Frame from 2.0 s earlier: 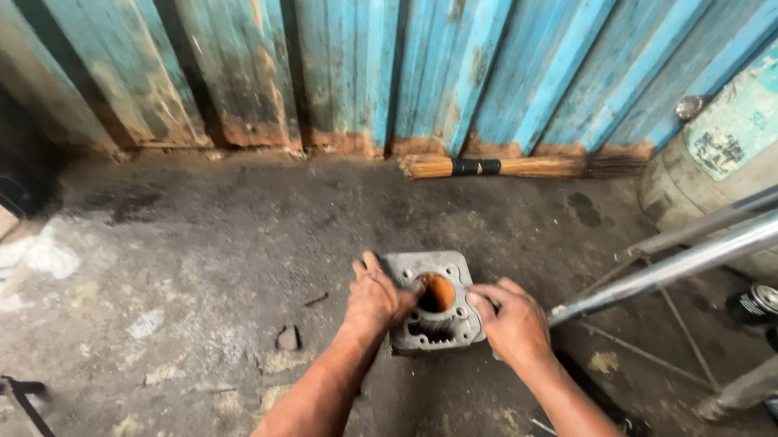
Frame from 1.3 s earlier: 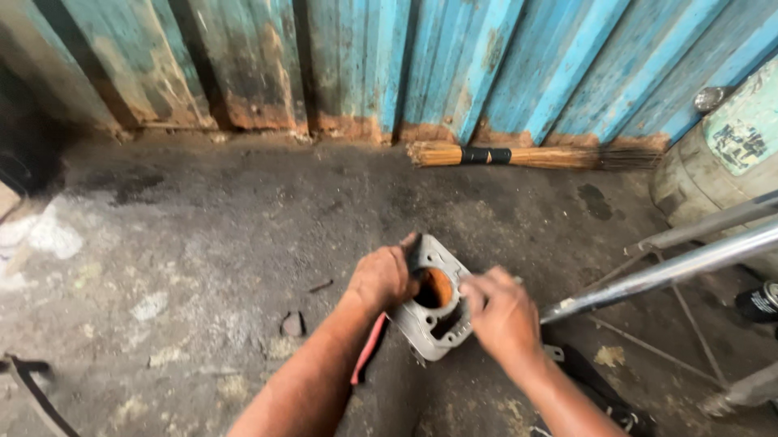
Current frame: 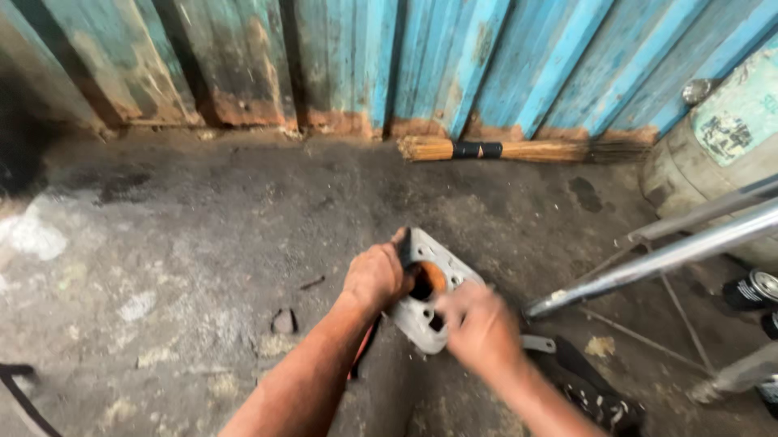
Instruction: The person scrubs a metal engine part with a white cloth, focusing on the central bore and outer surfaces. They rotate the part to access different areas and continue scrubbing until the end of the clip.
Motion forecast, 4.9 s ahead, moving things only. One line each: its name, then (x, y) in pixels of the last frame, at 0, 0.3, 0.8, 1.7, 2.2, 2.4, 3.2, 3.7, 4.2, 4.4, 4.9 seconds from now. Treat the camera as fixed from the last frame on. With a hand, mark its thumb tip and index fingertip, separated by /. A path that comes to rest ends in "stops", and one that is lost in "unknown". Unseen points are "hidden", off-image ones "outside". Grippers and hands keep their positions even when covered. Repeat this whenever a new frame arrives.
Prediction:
left hand: (417, 270)/(396, 230) (415, 269)/(395, 227) (418, 269)/(397, 229) (419, 265)/(396, 227) (423, 267)/(402, 226) (419, 273)/(405, 226) (419, 272)/(414, 225) (409, 276)/(425, 231) stops
right hand: (448, 301)/(440, 302) (455, 288)/(453, 283) (457, 298)/(449, 301) (449, 305)/(443, 305) (445, 316)/(445, 314) (457, 305)/(454, 308) (463, 283)/(461, 278) (436, 307)/(433, 304) (440, 306)/(439, 304) (440, 306)/(441, 300) (454, 286)/(453, 288)

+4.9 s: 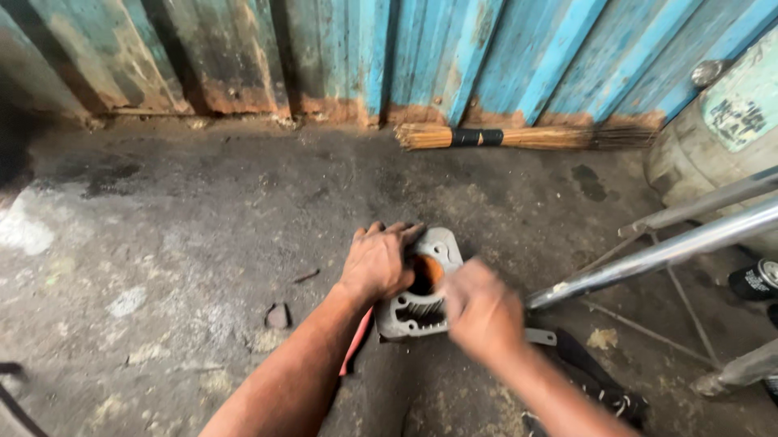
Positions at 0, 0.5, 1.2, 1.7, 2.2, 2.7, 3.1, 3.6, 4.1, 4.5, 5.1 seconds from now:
small piece of sandpaper: hidden hidden hidden hidden hidden hidden hidden hidden (486, 260) (464, 277) (446, 265)
right hand: (448, 282)/(446, 283) (458, 274)/(457, 274) (455, 278)/(454, 276) (445, 290)/(440, 290) (436, 297)/(434, 294) (451, 284)/(447, 283) (451, 289)/(447, 289) (441, 298)/(433, 298) (492, 267)/(493, 258) (470, 280)/(467, 277) (449, 272)/(452, 270)

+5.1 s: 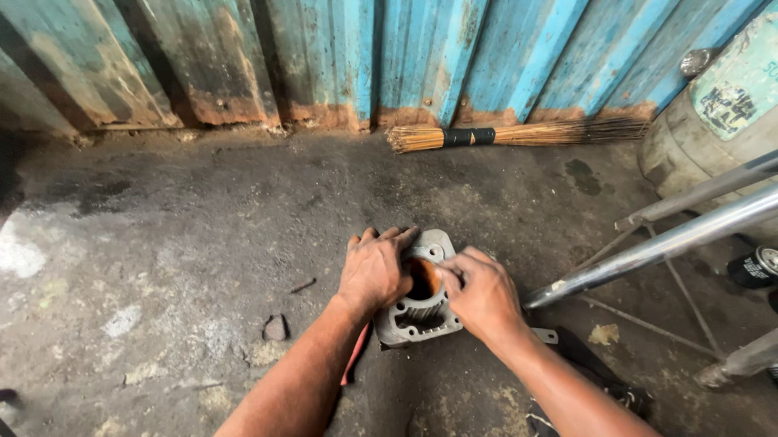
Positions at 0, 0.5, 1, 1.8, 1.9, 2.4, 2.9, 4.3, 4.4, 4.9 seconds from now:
black rag with white stripes: (596, 395) (596, 395) (587, 407) (504, 275) (469, 219) (428, 232) (461, 271) (528, 372) (553, 383) (596, 377)
left hand: (400, 278)/(413, 228) (399, 274)/(412, 226) (400, 277)/(408, 225) (401, 274)/(395, 224) (411, 265)/(386, 220) (370, 230)/(387, 246) (369, 232)/(377, 245) (405, 262)/(365, 244) (411, 267)/(361, 242) (427, 377)/(426, 274)
right hand: (443, 276)/(446, 274) (469, 312)/(478, 314) (558, 391)/(552, 362) (495, 259)/(508, 227) (459, 235)/(474, 212) (422, 230)/(427, 231) (441, 255)/(448, 246) (519, 374)/(490, 339) (530, 379)/(514, 343) (500, 341)/(491, 330)

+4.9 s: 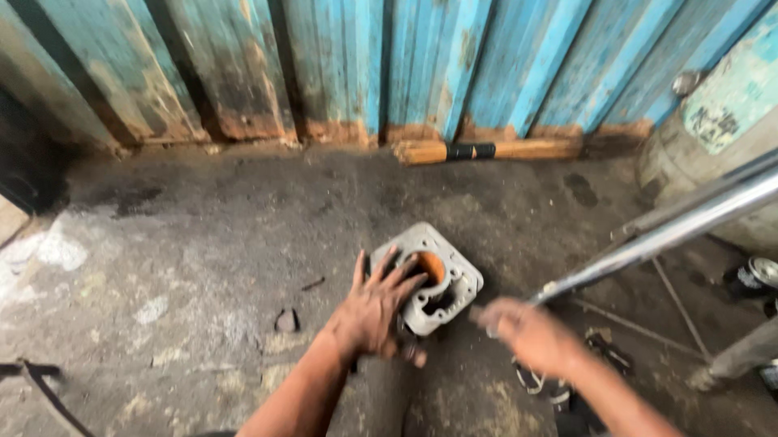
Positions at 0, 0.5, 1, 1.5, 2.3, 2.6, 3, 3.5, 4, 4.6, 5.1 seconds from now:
grey metal engine cylinder block: (425, 278) (423, 269) stops
small piece of sandpaper: hidden (481, 277) (446, 298) (455, 289) (470, 275) (465, 283) (466, 282) (468, 282) (469, 281) (473, 278) (476, 276)
left hand: (422, 364)/(424, 271) (424, 337)/(418, 274) stops
right hand: (491, 336)/(484, 327) (485, 280)/(479, 274) (459, 299)/(458, 296) (459, 299)/(459, 297) (476, 277)/(477, 271) (460, 288)/(463, 285) (458, 288)/(460, 287) (466, 284)/(467, 282) (468, 289)/(471, 288) (467, 283)/(469, 283) (476, 281)/(477, 279)

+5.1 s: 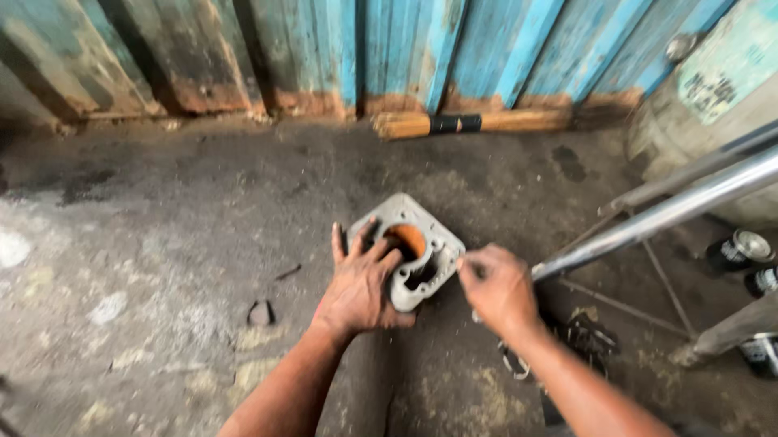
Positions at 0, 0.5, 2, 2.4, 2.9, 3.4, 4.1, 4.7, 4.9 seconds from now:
small piece of sandpaper: (461, 261) (452, 263) hidden (456, 273) (463, 257) hidden hidden (437, 287) (470, 257)
left hand: (409, 322)/(399, 262) (403, 319)/(400, 258) (386, 329)/(405, 256) (406, 312)/(410, 262) (411, 310)/(417, 263) (414, 306)/(416, 260) (408, 308)/(415, 258) stops
right hand: (460, 266)/(462, 264) (459, 268)/(462, 262) (450, 288)/(452, 281) (455, 276)/(457, 270) (463, 264)/(464, 258) (439, 288)/(437, 285) (459, 275)/(459, 270) (447, 284)/(447, 280) (473, 264)/(472, 260)

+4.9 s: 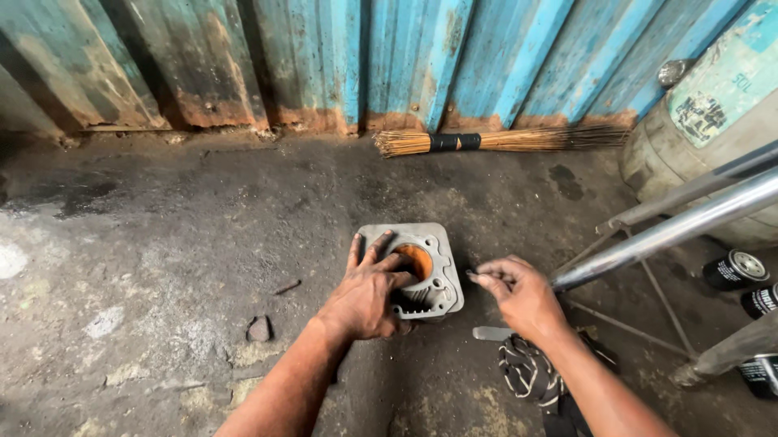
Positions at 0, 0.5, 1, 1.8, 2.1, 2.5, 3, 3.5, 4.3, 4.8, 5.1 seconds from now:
flat metal scraper blade: (498, 334) hidden hidden hidden hidden hidden (496, 336) (472, 302) (466, 310) stops
small piece of sandpaper: (472, 274) (458, 279) (444, 285) (439, 302) (436, 309) (434, 317) hidden hidden hidden hidden hidden
left hand: (404, 327)/(415, 278) (411, 351)/(414, 269) (424, 335)/(417, 276) (428, 336)/(419, 278) (435, 327)/(415, 268) (429, 325)/(414, 272) (430, 329)/(414, 273) (437, 321)/(415, 271) (439, 316)/(419, 268) stops
right hand: (474, 282)/(473, 277) (437, 315)/(433, 310) (446, 292)/(448, 286) (454, 296)/(457, 295) (452, 304)/(457, 302) (438, 321)/(442, 321) (498, 345)/(495, 320) (465, 306)/(470, 280) (458, 308)/(458, 295) (456, 307)/(456, 298) (457, 313)/(457, 302)

